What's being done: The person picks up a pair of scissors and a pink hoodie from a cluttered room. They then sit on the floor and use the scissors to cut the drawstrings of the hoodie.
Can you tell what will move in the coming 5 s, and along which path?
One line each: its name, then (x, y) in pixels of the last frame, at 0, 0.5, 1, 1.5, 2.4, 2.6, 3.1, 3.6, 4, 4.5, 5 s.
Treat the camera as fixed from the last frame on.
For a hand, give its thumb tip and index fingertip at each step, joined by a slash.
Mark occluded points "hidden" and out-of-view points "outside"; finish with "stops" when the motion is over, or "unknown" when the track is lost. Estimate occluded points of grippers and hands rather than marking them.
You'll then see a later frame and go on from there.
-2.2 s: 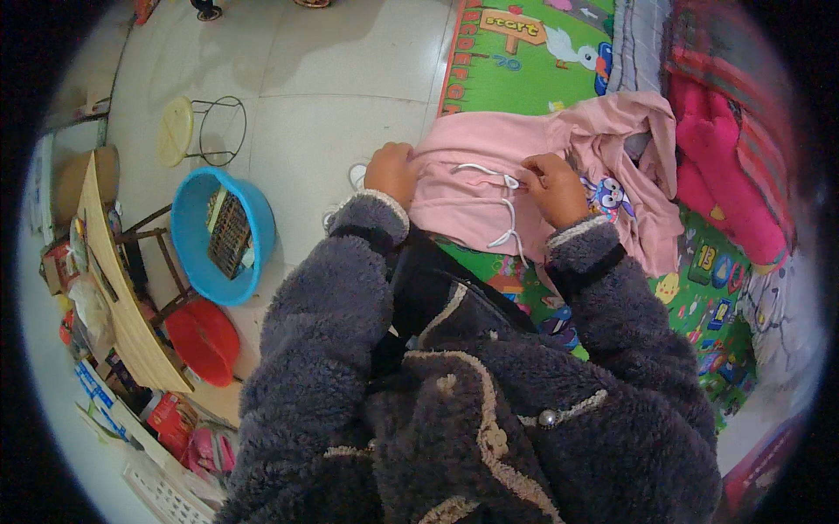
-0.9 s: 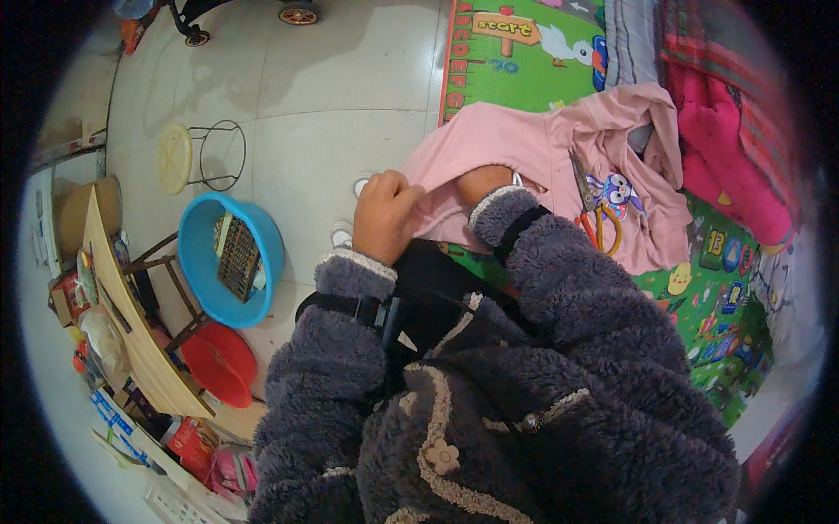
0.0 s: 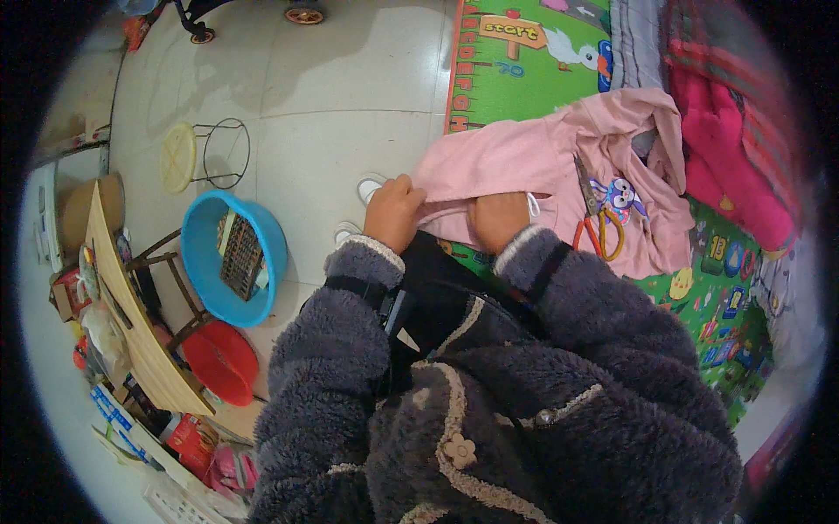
left hand: (423, 211)/(423, 204) (445, 148)/(443, 133) (416, 121)/(412, 132) (436, 136)/(431, 127) (453, 239)/(454, 233) (436, 212)/(439, 197) (432, 207)/(430, 196) (446, 198)/(437, 194) (440, 221)/(427, 216) (420, 204)/(417, 193) (458, 192)/(456, 183)
right hand: (476, 204)/(478, 183) (559, 118)/(553, 99) (565, 112)/(570, 110) (541, 125)/(547, 116) (557, 231)/(557, 221) (550, 232)/(548, 221) (521, 239)/(517, 233) (542, 221)/(541, 221) (543, 220)/(544, 216) (543, 219)/(546, 214) (538, 222)/(538, 212)

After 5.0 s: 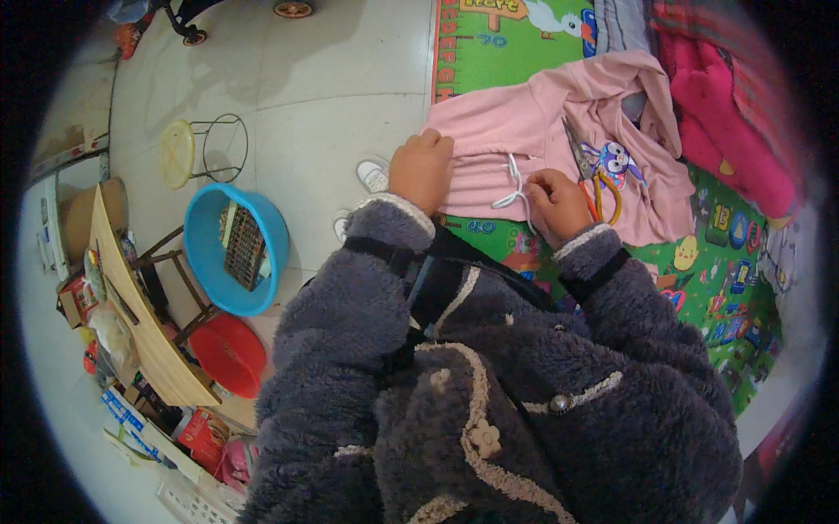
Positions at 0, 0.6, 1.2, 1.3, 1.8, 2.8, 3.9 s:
left hand: (448, 163)/(446, 154) (455, 153)/(455, 147) (453, 146)/(452, 135) (454, 160)/(454, 149) (448, 169)/(446, 160) (404, 128)/(395, 129) (477, 200)/(480, 184)
right hand: (531, 189)/(531, 180) (471, 195)/(462, 164) (456, 166)/(458, 150) (456, 167)/(455, 157) (452, 165)/(451, 152) (454, 141)/(451, 123) (517, 201)/(526, 182)

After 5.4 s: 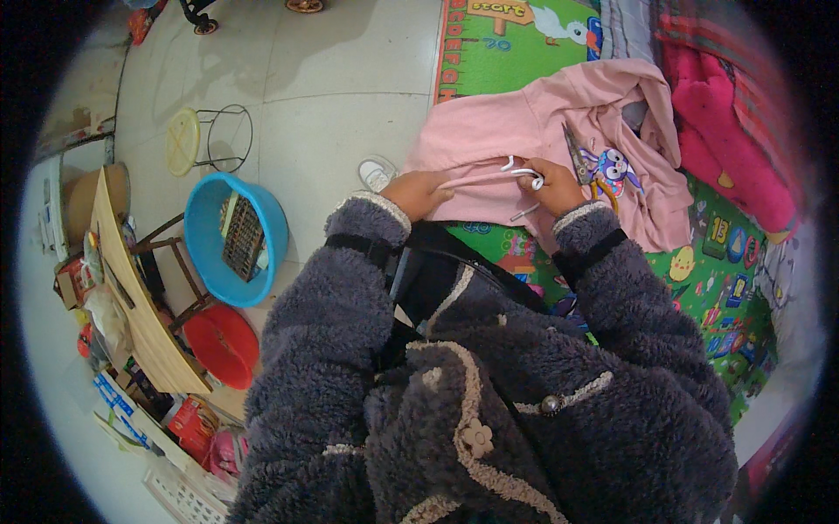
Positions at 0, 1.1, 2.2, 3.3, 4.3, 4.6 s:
left hand: (450, 196)/(448, 186) (482, 176)/(480, 161) (490, 187)/(498, 163) (480, 181)/(494, 161) (489, 185)/(487, 162) (480, 177)/(487, 157)
right hand: (522, 183)/(521, 174) (549, 177)/(546, 164) (537, 168)/(537, 164) (545, 173)/(547, 179) (509, 171)/(513, 170) (503, 167)/(513, 171)

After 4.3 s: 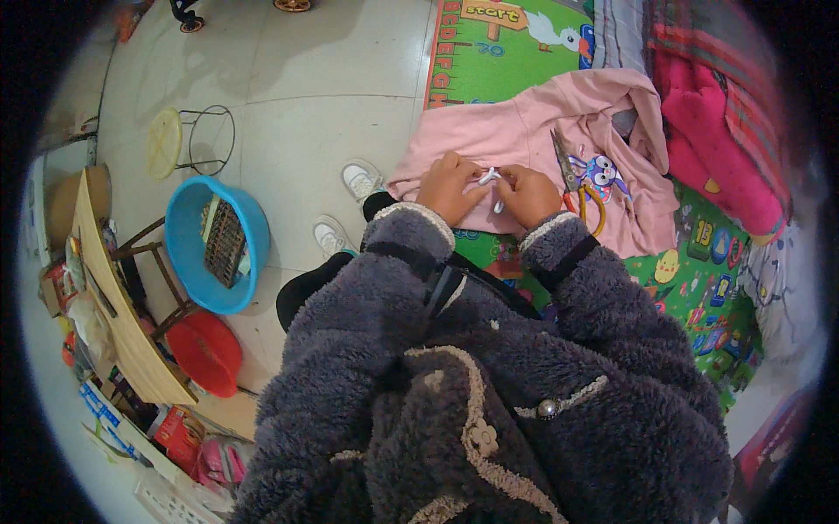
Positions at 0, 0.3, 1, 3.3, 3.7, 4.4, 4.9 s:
left hand: (477, 191)/(476, 168) (469, 183)/(476, 163) (446, 173)/(451, 159) (437, 259)/(433, 245) (444, 251)/(441, 243) (429, 239)/(427, 226) (439, 242)/(435, 231)
right hand: (498, 177)/(501, 175) (491, 172)/(501, 177) (541, 178)/(545, 172) (528, 222)/(531, 220) (520, 241)/(528, 236) (519, 240)/(526, 235) (498, 261)/(501, 255)

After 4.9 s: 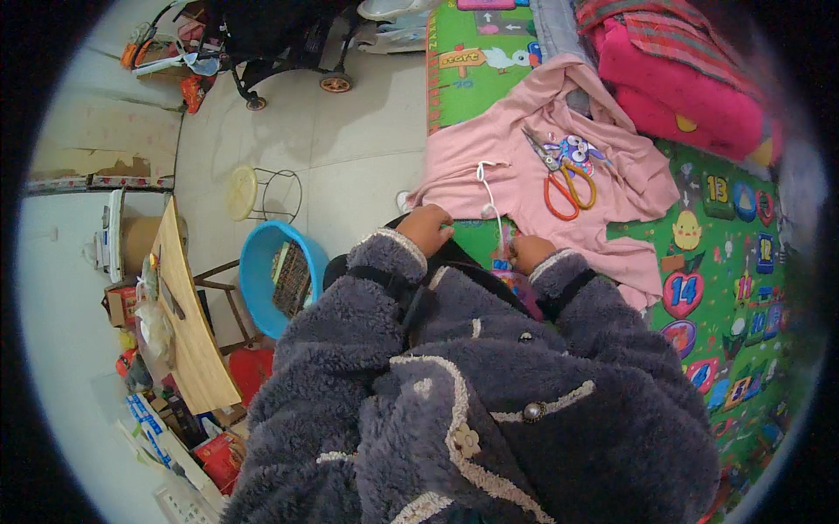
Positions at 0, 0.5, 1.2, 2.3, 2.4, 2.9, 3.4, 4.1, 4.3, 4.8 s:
pink hoodie with white drawstrings: (527, 160) (526, 150) (520, 143) (515, 157) (514, 158) (524, 159) (523, 159) (518, 141) (519, 149) (519, 151)
left hand: (449, 232)/(447, 225) (474, 205)/(474, 174) (469, 217)/(473, 181) (463, 176)/(462, 181) (463, 176)/(462, 180) (491, 201)/(494, 194) (478, 193)/(482, 200) (446, 188)/(443, 185) (456, 188)/(455, 179) (465, 207)/(471, 196)
right hand: (513, 255)/(517, 251) (499, 176)/(501, 170) (496, 166)/(501, 167) (513, 142)/(516, 147) (514, 157)/(518, 159) (500, 200)/(505, 197) (494, 203)/(493, 202) (506, 167)/(507, 162) (501, 175)/(504, 171) (492, 181)/(492, 178)

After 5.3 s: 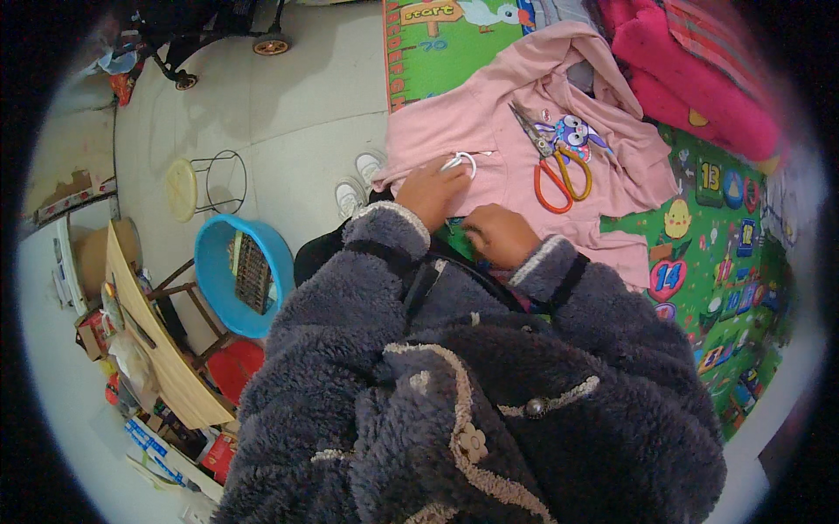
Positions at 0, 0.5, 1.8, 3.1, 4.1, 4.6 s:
left hand: (453, 196)/(469, 179) (476, 199)/(488, 188) (423, 203)/(423, 191) (432, 204)/(432, 187) (442, 224)/(446, 206) (463, 243)/(467, 231)
right hand: (475, 233)/(470, 225) (503, 224)/(501, 205) (491, 196)/(485, 182) (449, 202)/(440, 167) (493, 170)/(492, 166) (470, 175)/(483, 171)

